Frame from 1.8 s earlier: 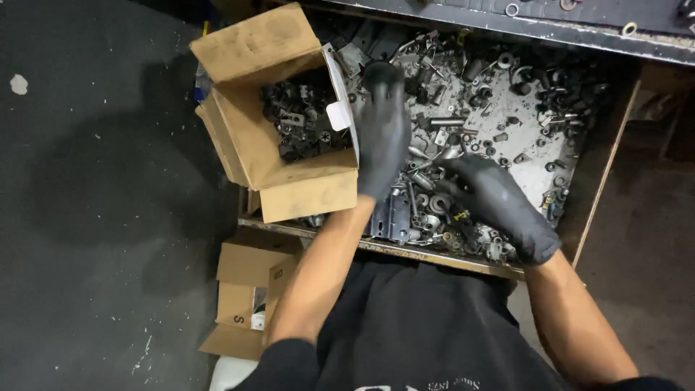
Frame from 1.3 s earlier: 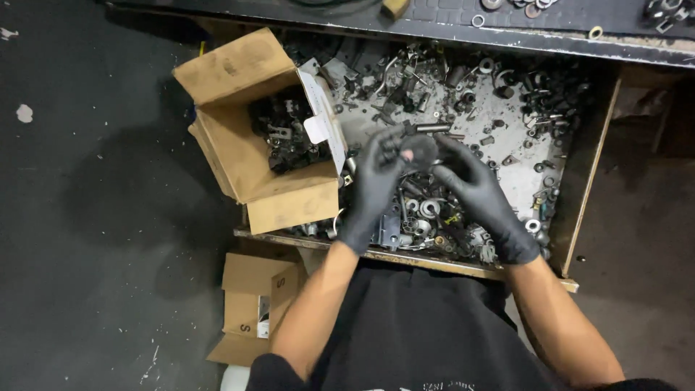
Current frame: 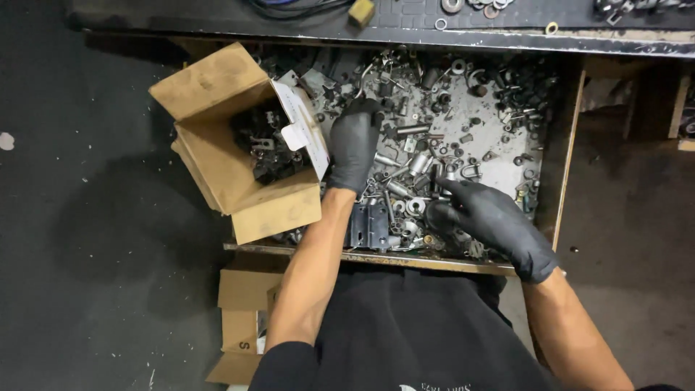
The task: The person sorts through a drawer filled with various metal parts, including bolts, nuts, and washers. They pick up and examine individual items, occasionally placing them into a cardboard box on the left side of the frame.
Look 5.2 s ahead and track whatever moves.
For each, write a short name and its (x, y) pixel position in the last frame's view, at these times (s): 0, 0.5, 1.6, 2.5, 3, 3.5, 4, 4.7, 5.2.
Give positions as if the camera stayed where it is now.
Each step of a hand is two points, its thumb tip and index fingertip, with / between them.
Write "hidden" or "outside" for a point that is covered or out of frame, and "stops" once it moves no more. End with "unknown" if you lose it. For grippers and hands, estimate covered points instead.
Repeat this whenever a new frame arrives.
small dark ring clamp: hidden (383, 109) (416, 189) (271, 171) hidden hidden hidden hidden hidden
small grey metal clip: hidden hidden hidden hidden hidden hidden (383, 122) (418, 173) (403, 201)
left hand: (381, 117)/(377, 113) (389, 118)/(387, 110) (410, 200)/(405, 184) (275, 177)/(252, 168) (438, 221)/(436, 193) (375, 149)/(369, 131) (387, 134)/(389, 119) (421, 185)/(409, 157) (398, 193)/(398, 185)
right hand: (440, 211)/(439, 184) (441, 199)/(438, 173) (416, 199)/(416, 169) (476, 151)/(468, 118) (509, 130)/(497, 108) (494, 145)/(480, 124) (478, 149)/(462, 133) (423, 191)/(424, 160) (413, 209)/(417, 201)

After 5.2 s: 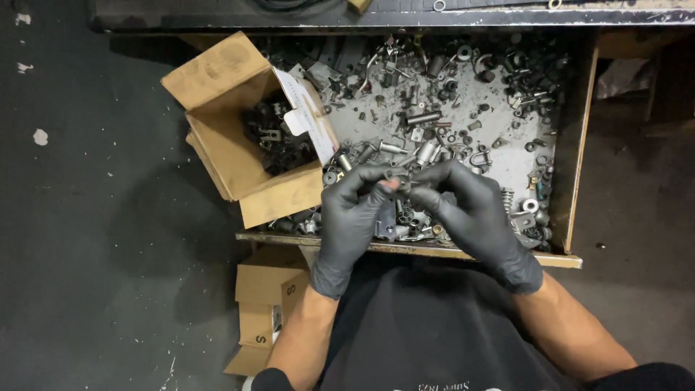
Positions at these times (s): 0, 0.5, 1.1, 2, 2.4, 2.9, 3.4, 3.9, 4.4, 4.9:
small grey metal clip: (400, 184) (258, 132) hidden hidden hidden hidden hidden hidden hidden hidden
small brass fitting: hidden hidden hidden (424, 173) (436, 194) (436, 195) (429, 188) hidden hidden hidden
left hand: (394, 175)/(394, 168) (255, 154)/(245, 122) (382, 115)/(381, 107) (435, 174)/(423, 159) (441, 196)/(426, 182) (436, 205)/(424, 191) (427, 189)/(421, 187) (397, 161)/(402, 157) (389, 114)/(386, 95) (428, 147)/(414, 148)
right hand: (410, 191)/(414, 183) (460, 150)/(457, 109) (496, 139)/(484, 115) (474, 150)/(465, 124) (437, 207)/(441, 172) (443, 194)/(435, 181) (436, 185)/(429, 177) (422, 203)/(426, 198) (469, 172)/(471, 187) (450, 176)/(451, 153)

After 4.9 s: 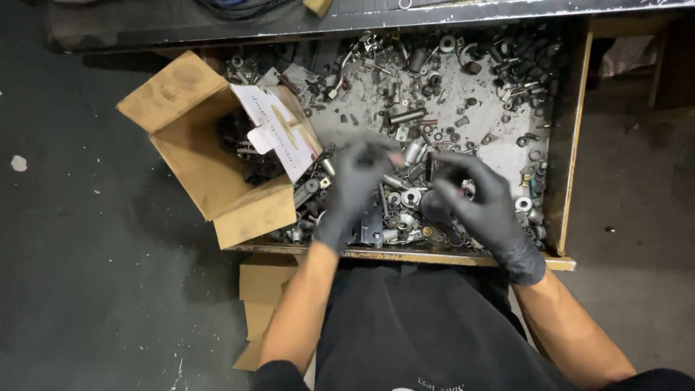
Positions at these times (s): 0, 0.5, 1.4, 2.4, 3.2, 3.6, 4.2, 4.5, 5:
small dark bolt: (393, 152) (458, 181) hidden hidden hidden hidden hidden hidden hidden
small dark metal bracket: hidden hidden (380, 103) (281, 164) hidden hidden hidden hidden hidden
long shiny steel cylinder: (407, 116) (407, 116) (407, 116) hidden hidden (430, 112) (450, 125) (461, 132) (461, 132)
handful of small nuts and screws: hidden hidden hidden hidden hidden hidden hidden (428, 165) (463, 157)
left hand: (410, 150)/(395, 150) (459, 185)/(455, 153) (392, 122)/(389, 107) (291, 179)/(285, 144) (383, 177)/(385, 159) (403, 190)/(391, 152) (389, 122)/(387, 116) (427, 157)/(423, 136) (425, 115)/(430, 107)
right hand: (432, 181)/(432, 158) (465, 189)/(465, 182) outside (414, 101)/(400, 94) (413, 137)/(415, 131) (439, 159)/(429, 138) (438, 155)/(437, 145) (452, 119)/(408, 125) (515, 120)/(451, 117)

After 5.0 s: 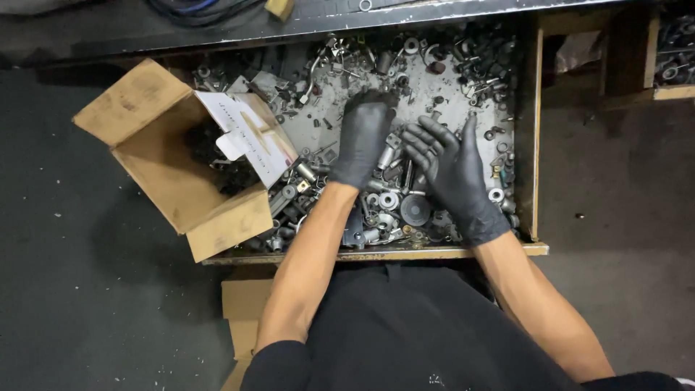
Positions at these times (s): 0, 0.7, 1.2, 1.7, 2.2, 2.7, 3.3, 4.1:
handful of small nuts and screws: (433, 155) (433, 168) (433, 176) (440, 185) (436, 181) (435, 183) (426, 186) (424, 186)
left hand: (395, 119)/(398, 110) (354, 156)/(344, 157) (349, 158)/(338, 162) (342, 134)/(337, 132) (345, 135)/(343, 121) (325, 115)/(320, 114) (331, 117)/(306, 98) (314, 119)/(312, 120)
right hand: (478, 117)/(419, 118) (451, 158)/(434, 178) (453, 148)/(421, 149) (449, 148)/(423, 157) (445, 143)/(430, 166) (444, 147)/(423, 166) (433, 151)/(421, 175) (434, 153)/(413, 171)

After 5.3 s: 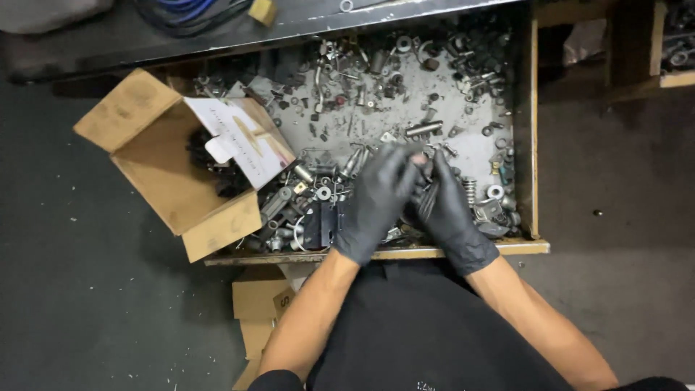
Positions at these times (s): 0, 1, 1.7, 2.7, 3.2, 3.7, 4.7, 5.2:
handful of small nuts and screws: (429, 181) hidden (477, 190) (485, 187) (486, 200) (486, 187) (493, 196) (492, 190)
left hand: (420, 161)/(421, 149) (432, 110)/(429, 104) (481, 182)/(486, 164) (490, 153)/(490, 148) (458, 135)/(468, 113) (477, 147)/(476, 141) (464, 109)/(463, 94) (472, 107)/(467, 103)
right hand: (442, 146)/(429, 178) (489, 163)/(483, 202) (494, 162)/(463, 163) (509, 161)/(487, 172) (507, 167)/(491, 197) (513, 163)/(480, 156) (521, 166)/(502, 189) (521, 166)/(493, 171)

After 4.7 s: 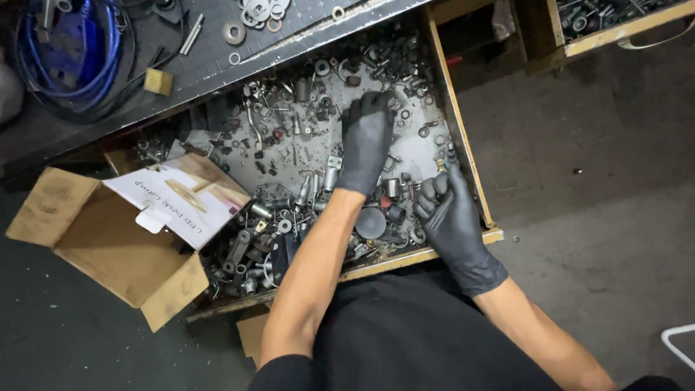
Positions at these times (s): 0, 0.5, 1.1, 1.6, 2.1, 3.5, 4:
handful of small nuts and screws: (437, 199) (434, 193) (428, 190) (427, 187) (427, 190) hidden hidden
left hand: (398, 116)/(392, 102) (397, 116)/(392, 113) (397, 124)/(393, 117) (397, 129)/(393, 122) (421, 177)/(421, 159) (417, 159)/(416, 147) (394, 124)/(393, 84)
right hand: (455, 164)/(443, 190) (455, 164)/(432, 174) (447, 161)/(427, 176) (447, 160)/(425, 169) (443, 152)/(431, 173) (427, 127)/(403, 124) (444, 148)/(427, 141)

